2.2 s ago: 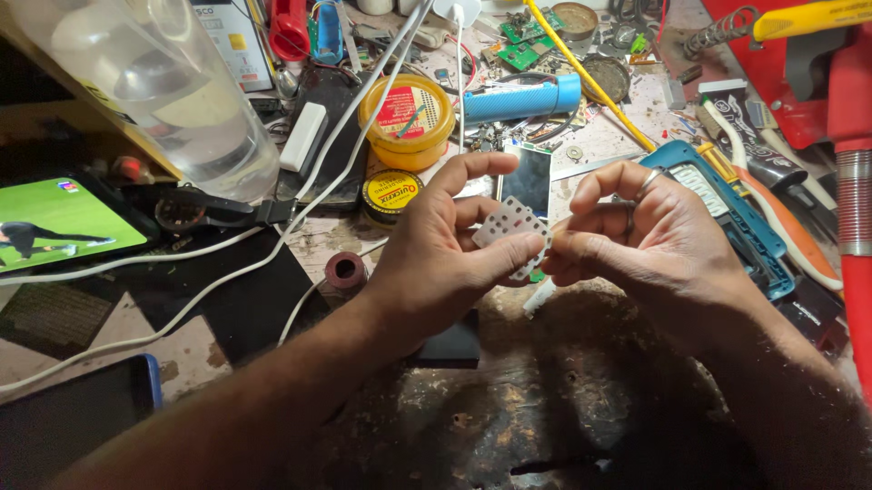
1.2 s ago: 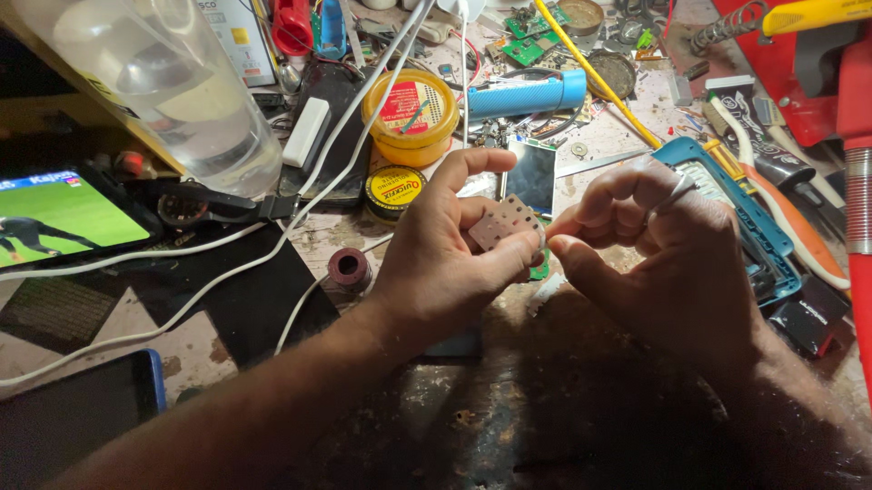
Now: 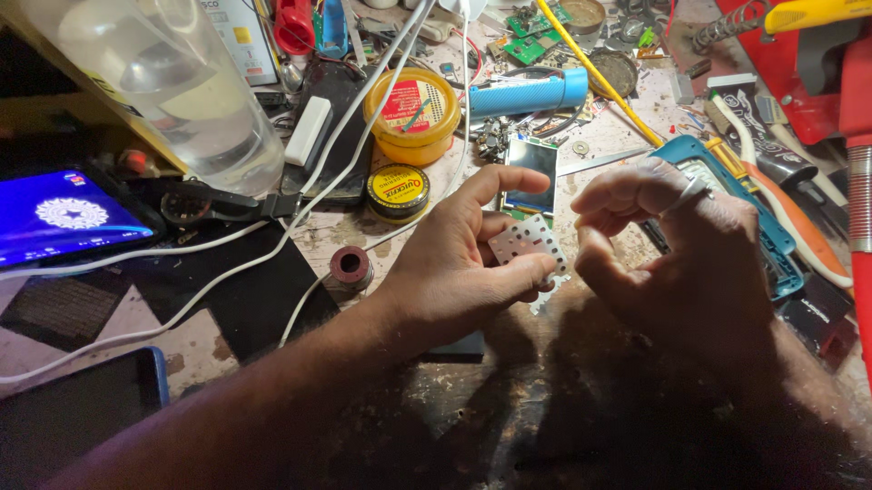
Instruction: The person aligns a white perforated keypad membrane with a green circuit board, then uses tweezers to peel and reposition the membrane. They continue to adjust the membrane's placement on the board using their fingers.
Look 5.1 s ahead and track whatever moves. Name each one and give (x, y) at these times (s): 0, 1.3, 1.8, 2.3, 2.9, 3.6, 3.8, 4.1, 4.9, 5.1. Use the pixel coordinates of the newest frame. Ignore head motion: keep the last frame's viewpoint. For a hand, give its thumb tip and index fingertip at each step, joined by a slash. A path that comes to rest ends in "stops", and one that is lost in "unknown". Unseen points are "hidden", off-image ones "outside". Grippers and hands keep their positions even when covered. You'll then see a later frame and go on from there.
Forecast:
white perforated keypad membrane: (527, 249) (505, 258) (497, 277) (490, 286) (494, 300) (469, 297) (462, 299) (462, 300) (449, 298) (449, 299)
left hand: (549, 264)/(546, 192) (518, 268)/(509, 219) (503, 281)/(503, 246) (497, 288)/(492, 253) (494, 286)/(504, 279) (457, 278)/(469, 271) (460, 286)/(465, 269) (458, 288)/(462, 267) (444, 285)/(449, 264) (447, 288)/(448, 263)
right hand: (584, 236)/(589, 199) (546, 268)/(541, 241) (529, 280)/(526, 258) (521, 291)/(524, 265) (518, 292)/(521, 268) (488, 296)/(494, 264) (483, 300)/(489, 264) (481, 302)/(488, 266) (468, 299)/(478, 264) (467, 300)/(476, 263)

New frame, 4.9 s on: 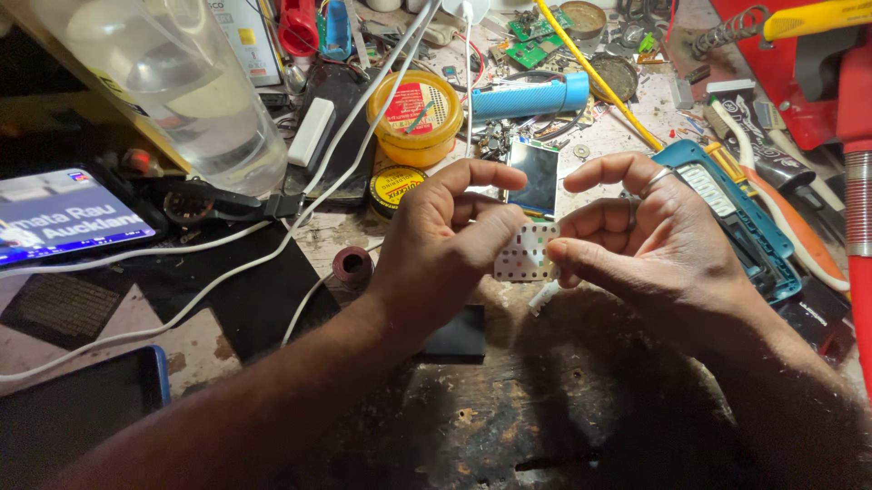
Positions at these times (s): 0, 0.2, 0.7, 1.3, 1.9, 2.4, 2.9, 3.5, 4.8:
white perforated keypad membrane: (525, 250) (523, 252) (521, 253) (501, 252) (495, 228) (484, 227) (487, 226) (471, 236) (434, 203)
left hand: (521, 220)/(525, 186) (526, 227)/(522, 186) (523, 227)/(521, 185) (505, 223)/(499, 182) (489, 202)/(493, 172) (481, 194)/(484, 166) (479, 192)/(480, 164) (469, 215)/(464, 185) (434, 187)/(433, 164)
right hand: (561, 250)/(573, 189) (558, 252)/(570, 189) (557, 261)/(568, 192) (543, 245)/(546, 192) (525, 213)/(526, 177) (513, 218)/(519, 179) (514, 212)/(518, 179) (488, 225)/(500, 204) (441, 189)/(454, 170)

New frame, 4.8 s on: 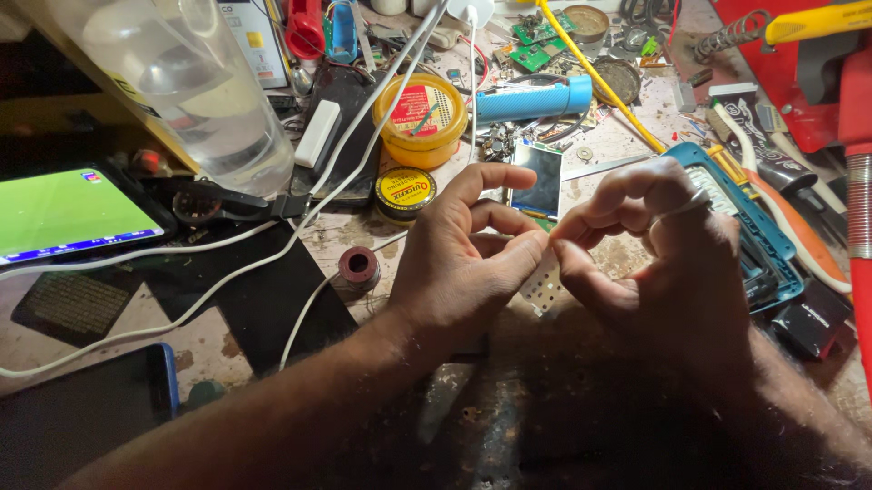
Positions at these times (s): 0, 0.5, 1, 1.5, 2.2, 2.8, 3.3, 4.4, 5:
white perforated keypad membrane: (540, 278) (487, 265) (465, 251) (413, 206) (329, 318) (305, 299) (281, 273) (236, 285) (241, 290)
left hand: (540, 240)/(530, 185) (487, 237)/(481, 193) (470, 227)/(461, 188) (411, 188)/(410, 159) (324, 298)/(332, 259) (307, 279)/(316, 244) (275, 253)/(285, 222) (241, 271)/(246, 259) (250, 276)/(254, 263)
right hand: (556, 246)/(600, 204) (499, 245)/(533, 202) (480, 230)/(510, 194) (420, 193)/(433, 166) (340, 300)/(343, 278) (307, 284)/(306, 261) (290, 232)/(294, 225) (352, 232)/(358, 220) (355, 277)/(361, 264)

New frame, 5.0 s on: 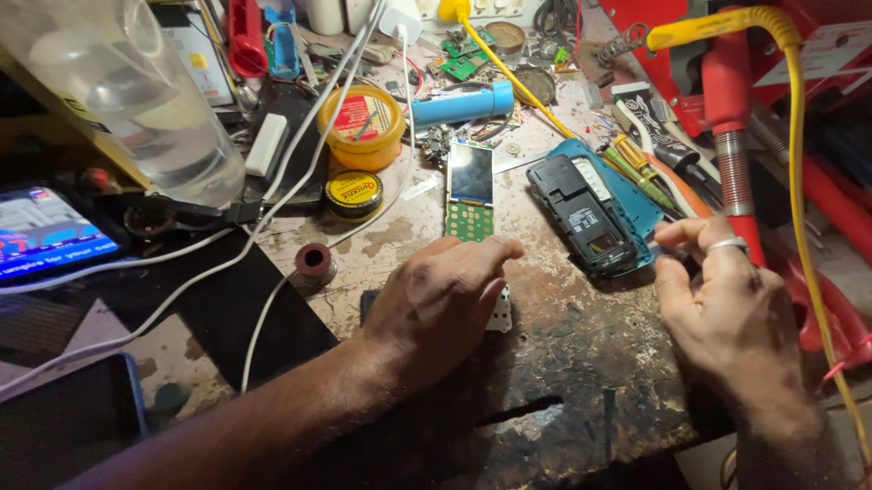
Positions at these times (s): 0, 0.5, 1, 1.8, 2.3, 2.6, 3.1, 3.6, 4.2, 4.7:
white perforated keypad membrane: (499, 310) (521, 312) (496, 307) (494, 309) (506, 302) (501, 315) (499, 309) (486, 309) (479, 309) (475, 308)
dark metal tweezers: hidden (703, 216) (684, 235) (651, 266) (647, 277) (657, 326) (651, 349) (631, 355) (619, 357) (610, 359)
left hand: (511, 279)/(529, 246) (521, 281)/(542, 250) (496, 276)/(512, 248) (497, 276)/(494, 254) (516, 329)/(487, 298) (509, 338)/(494, 308) (503, 331)/(499, 311) (484, 331)/(486, 315) (478, 331)/(479, 313) (475, 332)/(476, 314)
right hand: (680, 259)/(685, 234) (705, 220)/(709, 198) (666, 191)/(663, 168) (603, 294)/(596, 272) (582, 300)/(584, 280) (580, 335)/(576, 308) (580, 350)/(575, 324) (565, 353)/(557, 325) (555, 354)/(546, 325) (550, 352)/(539, 325)

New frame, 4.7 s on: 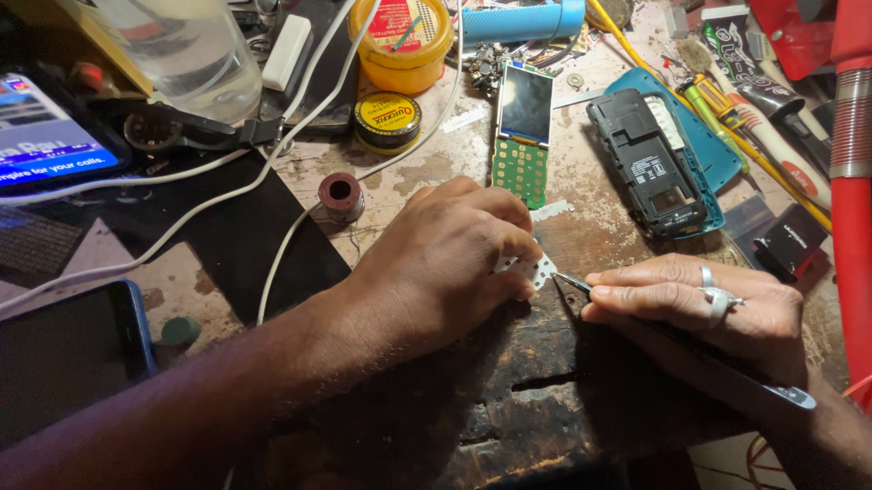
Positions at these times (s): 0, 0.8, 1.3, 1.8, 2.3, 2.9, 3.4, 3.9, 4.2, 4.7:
white perforated keypad membrane: (533, 269) (530, 268) (525, 267) (522, 266) (503, 263) (478, 268) (471, 263) (464, 259) (459, 257) (448, 244)
dark metal tweezers: (683, 339) (675, 339) (663, 339) (662, 338) (628, 337) (595, 329) (631, 297) (615, 303) (598, 303) (593, 291)
left hand: (531, 295)/(533, 276) (528, 293)/(529, 274) (525, 289)/(521, 269) (522, 288)/(517, 265) (506, 279)/(501, 269) (470, 262)/(494, 268) (471, 291)/(476, 277) (451, 270)/(486, 263) (455, 266)/(474, 261) (454, 249)/(466, 208)
right hand: (611, 324)/(604, 295) (603, 322)/(597, 295) (599, 323)/(589, 293) (594, 323)/(587, 293) (575, 322)/(569, 295) (552, 319)/(543, 293) (557, 299)/(561, 269) (545, 298)/(550, 270) (531, 302)/(540, 281) (534, 296)/(540, 273)

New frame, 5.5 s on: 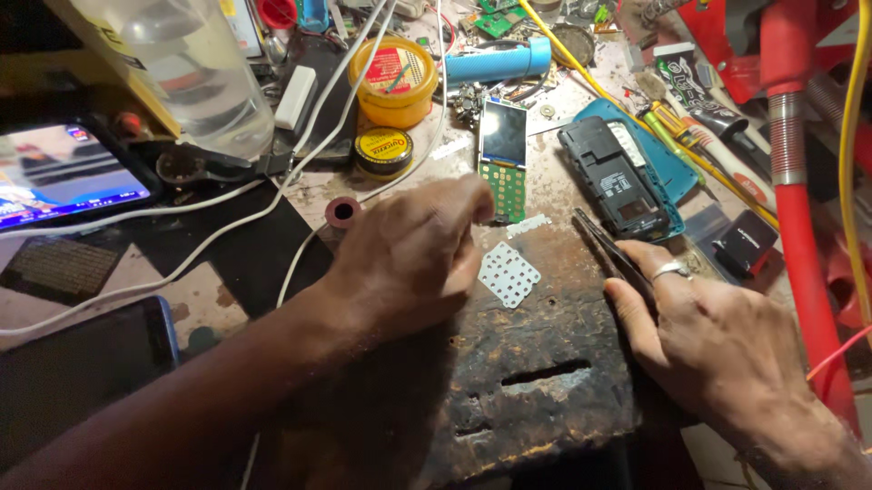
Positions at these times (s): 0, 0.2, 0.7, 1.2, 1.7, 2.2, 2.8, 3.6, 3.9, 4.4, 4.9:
white perforated keypad membrane: (508, 275) (508, 275) (508, 275) (508, 275) (508, 275) (508, 275) (551, 280) (553, 277) (544, 277) (548, 280) (550, 287)
dark metal tweezers: (631, 272) (673, 278) stops
small white jagged strip: (527, 225) (527, 225) (527, 225) (527, 225) (527, 225) (527, 225) (578, 247) hidden hidden hidden hidden
left hand: (469, 239)/(478, 212) (471, 227)/(475, 193) (500, 254)/(500, 242) (498, 259)/(502, 243) (480, 225)/(482, 220) (497, 233)/(498, 227) (530, 283)/(519, 263) (541, 276)/(526, 280) (532, 263)/(527, 256) (543, 311)/(542, 287) (538, 329)/(537, 302)
right hand: (623, 293)/(635, 247) (651, 335)/(691, 286) (674, 468)/(695, 416) outside/(717, 445) outside/(736, 441) (780, 485)/(795, 420) (599, 294)/(600, 248) (711, 479)/(667, 425) outside (653, 293)/(658, 259) (589, 280)/(596, 265)

